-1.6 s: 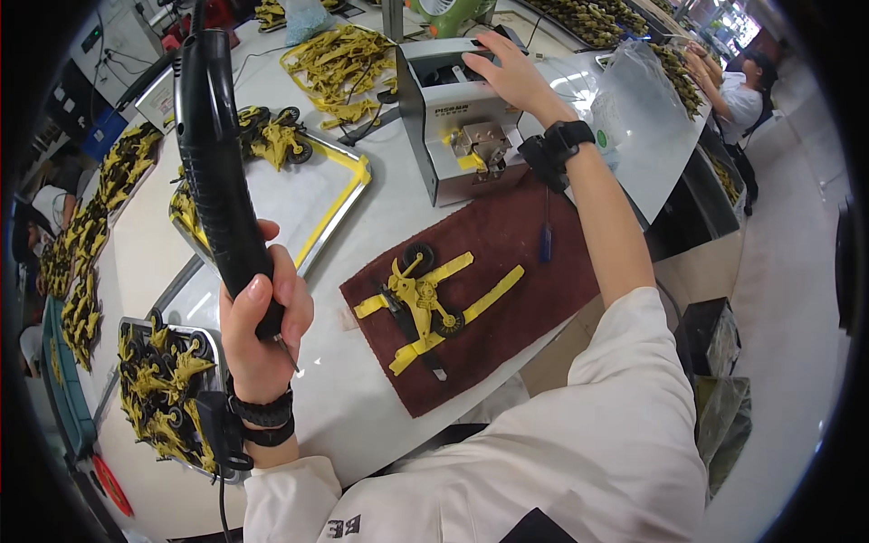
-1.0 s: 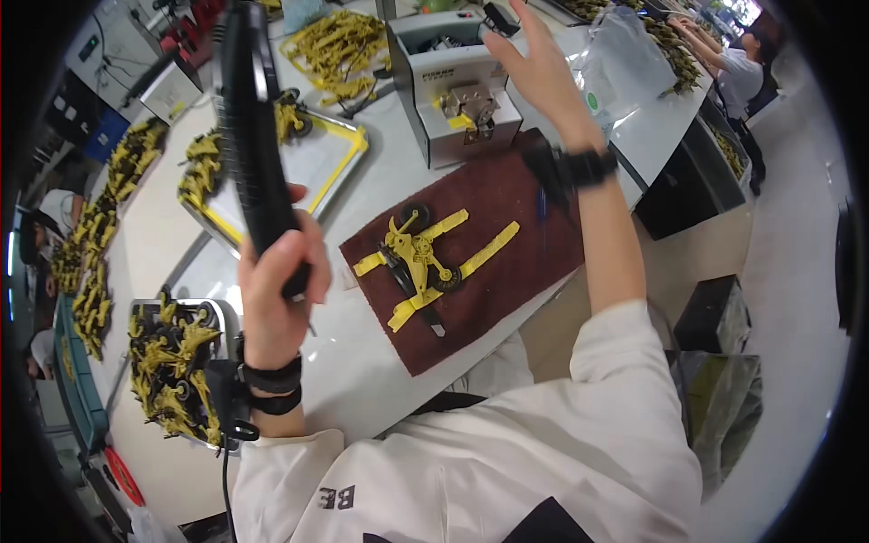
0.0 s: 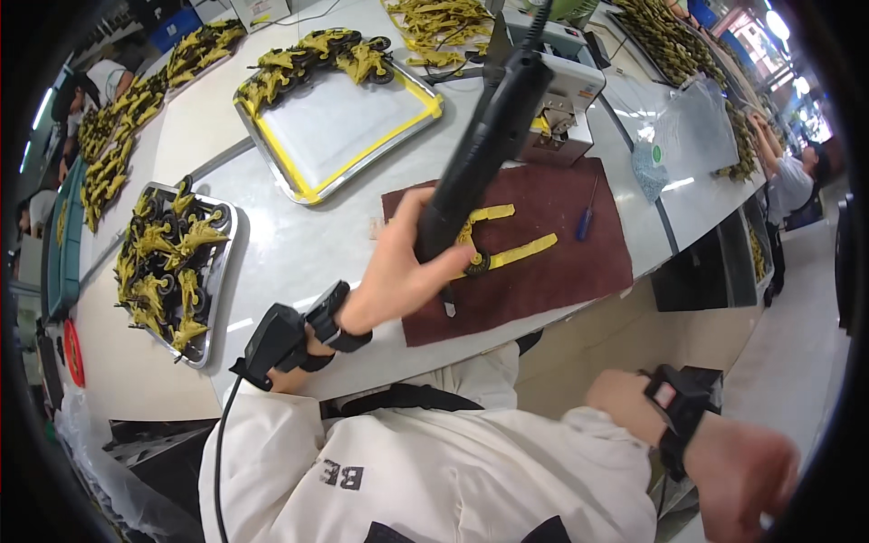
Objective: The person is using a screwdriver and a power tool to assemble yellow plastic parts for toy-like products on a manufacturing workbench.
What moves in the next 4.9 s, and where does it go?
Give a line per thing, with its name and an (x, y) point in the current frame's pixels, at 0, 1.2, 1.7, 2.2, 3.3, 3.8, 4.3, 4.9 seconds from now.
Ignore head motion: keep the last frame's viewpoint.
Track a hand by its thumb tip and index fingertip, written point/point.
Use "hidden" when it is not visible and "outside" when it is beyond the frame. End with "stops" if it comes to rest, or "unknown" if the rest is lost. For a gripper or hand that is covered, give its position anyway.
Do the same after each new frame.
black electric screwdriver: (483, 152) (649, 110) (611, 181) (518, 250) (530, 238) (613, 201) (606, 196) (657, 211)
yellow toy motorcycle: (468, 244) (466, 234) (465, 229) (464, 235) (456, 242) (171, 204) (185, 198) (185, 198)
yellow toy motorcycle: (364, 60) (364, 60) (364, 60) (364, 60) (364, 60) (364, 60) (375, 58) (470, 227)
left hand: (480, 257)/(464, 203) (461, 286)/(460, 194) (459, 284)/(460, 190) (450, 285)/(460, 194) (450, 282)/(455, 198) (198, 220)/(155, 196) (398, 86)/(390, 40) (462, 264)/(471, 181)

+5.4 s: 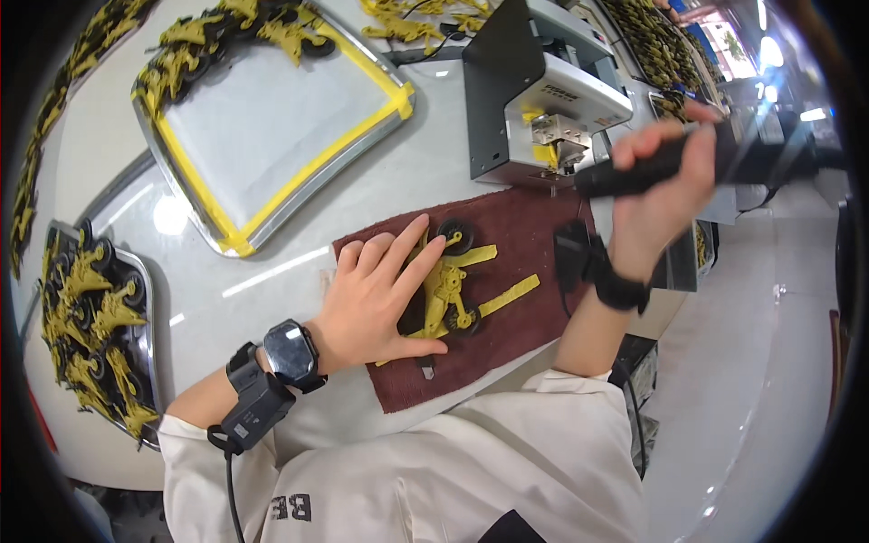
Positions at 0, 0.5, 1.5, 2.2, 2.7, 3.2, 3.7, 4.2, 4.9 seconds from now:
black electric screwdriver: (693, 160) (621, 337) (581, 294) (649, 206) (696, 142) (600, 302) (548, 265) (666, 127) (675, 186)
left hand: (442, 348)/(441, 238) (433, 337)/(443, 249) (434, 341)/(447, 251) (434, 339)/(454, 269) (433, 337)/(454, 277) (433, 337)/(444, 286) (428, 340)/(439, 285) (432, 342)/(456, 271) (433, 340)/(458, 269)
right hand: (708, 145)/(692, 109) (651, 409)/(672, 246) (597, 376)/(592, 223) (678, 178)/(649, 135) (728, 113)/(701, 96) (645, 399)/(644, 198) (551, 350)/(536, 181) (674, 101)/(652, 91) (714, 172)/(679, 130)

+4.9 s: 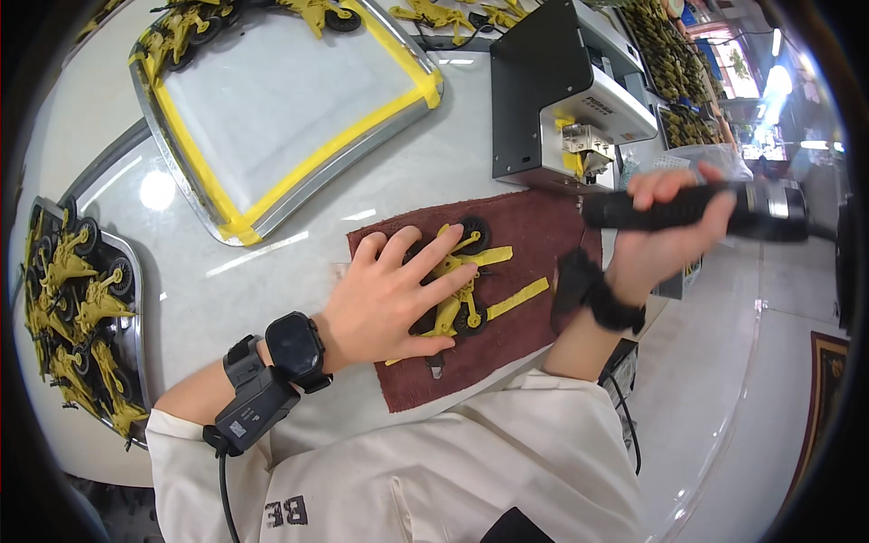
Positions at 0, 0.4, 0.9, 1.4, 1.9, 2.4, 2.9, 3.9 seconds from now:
black electric screwdriver: (695, 209) (645, 267) (581, 241) (587, 250) (595, 256) (596, 255) (596, 261) (612, 275)
left hand: (442, 339)/(474, 269) (457, 336)/(466, 259) (448, 306)/(437, 282) (445, 303)/(438, 283) (450, 305)/(441, 280) (434, 294)/(432, 283) (447, 301)/(440, 278) (438, 289)/(436, 272)
right hand: (734, 203)/(703, 157) (721, 291)/(685, 191) (663, 242)/(598, 156) (663, 262)/(603, 167) (673, 270)/(623, 179) (669, 265)/(619, 183) (667, 273)/(621, 188) (688, 299)/(656, 207)

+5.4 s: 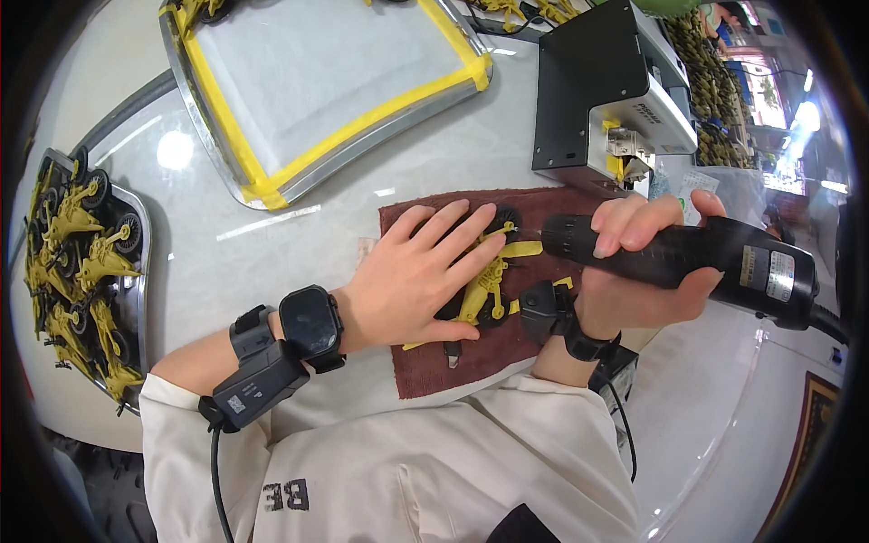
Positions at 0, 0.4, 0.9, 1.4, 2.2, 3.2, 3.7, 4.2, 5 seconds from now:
black electric screwdriver: (682, 258) (673, 238) (683, 235) (744, 257) (673, 386) (661, 415) (737, 239) (606, 447) (586, 423)
yellow toy motorcycle: (485, 276) (484, 277) (479, 280) (491, 281) (492, 286) (477, 290) stops
left hand: (472, 331)/(501, 239) (464, 339)/(504, 249) (460, 330)/(500, 245) (471, 333)/(506, 252) (474, 340)/(513, 243) (458, 332)/(496, 259) (460, 352)/(496, 268) (452, 342)/(497, 259) (449, 344)/(495, 262)
right hand: (724, 297)/(703, 182) (724, 284)/(690, 168) (651, 228)/(659, 157) (778, 264)/(775, 205) (676, 419)/(718, 319) (632, 461)/(688, 383) (761, 225)/(762, 190) (580, 504)/(661, 412) (560, 491)/(617, 397)

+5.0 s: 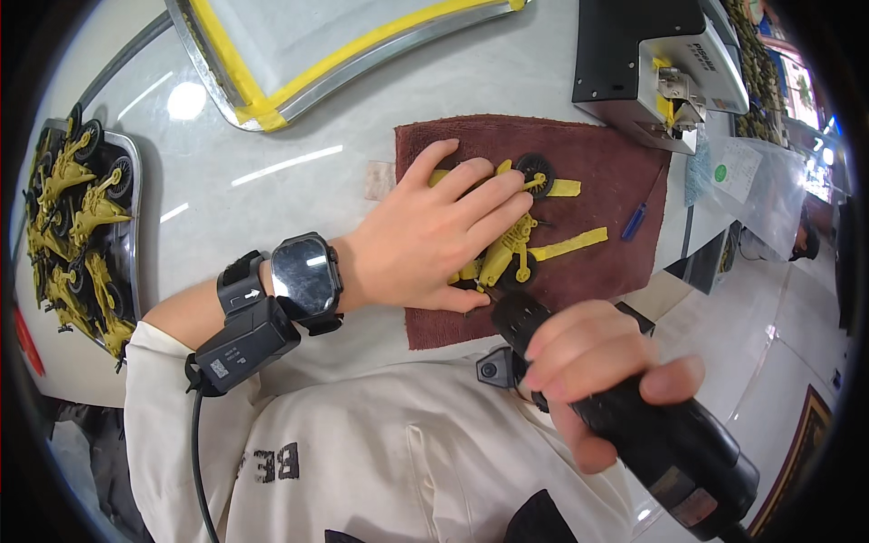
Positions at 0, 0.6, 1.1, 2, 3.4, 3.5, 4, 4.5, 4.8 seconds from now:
black electric screwdriver: (627, 407) (637, 414) (710, 274) (716, 313) (717, 299) (709, 300) (708, 310) (695, 312) (744, 318)
gray and black screw feeder machine: (654, 75) (654, 75) (654, 75) (670, 20) (656, 83) stops
yellow toy motorcycle: (511, 233) (513, 231) (488, 247) hidden hidden hidden hidden hidden hidden
yellow toy motorcycle: outside outside outside outside outside outside (536, 6) (509, 197) (527, 228)
left hand: (467, 292)/(526, 199) (467, 284)/(535, 196) (456, 304)/(509, 205) (711, 102)/(709, 65) outside outside (517, 15)/(548, 3) (510, 322)/(573, 244) (497, 305)/(564, 221)
right hand: (583, 486)/(671, 380) (554, 463)/(620, 387) (729, 266)/(735, 230) (725, 305)/(741, 267) (711, 292)/(721, 249) (705, 288)/(703, 257) (710, 292)/(677, 293) (706, 315)/(708, 262) (764, 359)/(771, 277)

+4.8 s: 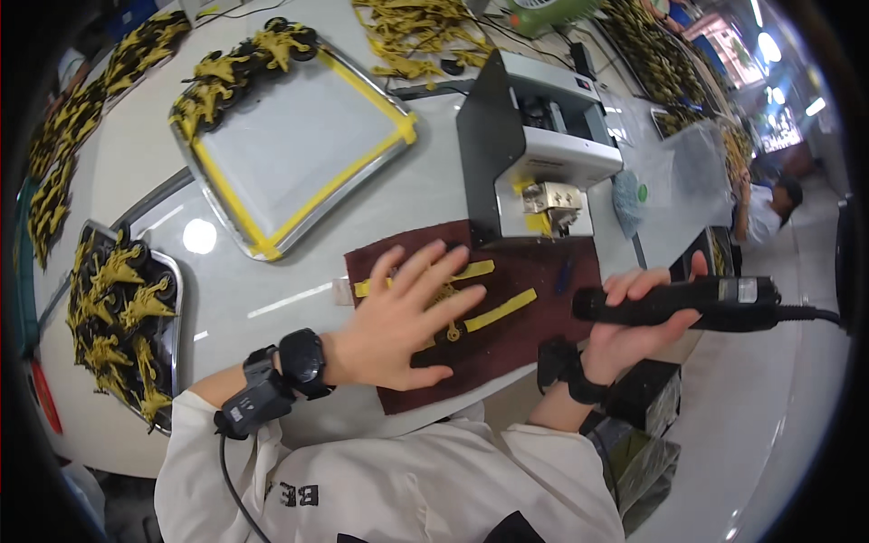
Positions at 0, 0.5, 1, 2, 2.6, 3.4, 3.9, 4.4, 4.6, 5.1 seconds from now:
black electric screwdriver: (676, 303) (683, 203) (603, 347) (567, 304) (681, 251) (545, 280) (510, 262) (690, 268) (667, 207) (575, 256)
left hand: (446, 368)/(475, 291) (440, 367)/(444, 277) (444, 361)/(441, 261) (442, 361)/(442, 263) (439, 360)/(438, 265) (436, 357)/(434, 257) (434, 359)/(435, 261) (444, 358)/(437, 268) stops
right hand: (708, 324)/(698, 252) (697, 206)/(688, 154) (629, 418)/(654, 251) (592, 364)/(587, 228) (745, 289)/(738, 195) (558, 348)/(573, 196) (523, 310)/(528, 200) (745, 296)/(743, 218) (689, 196)/(679, 153) (580, 286)/(594, 172)

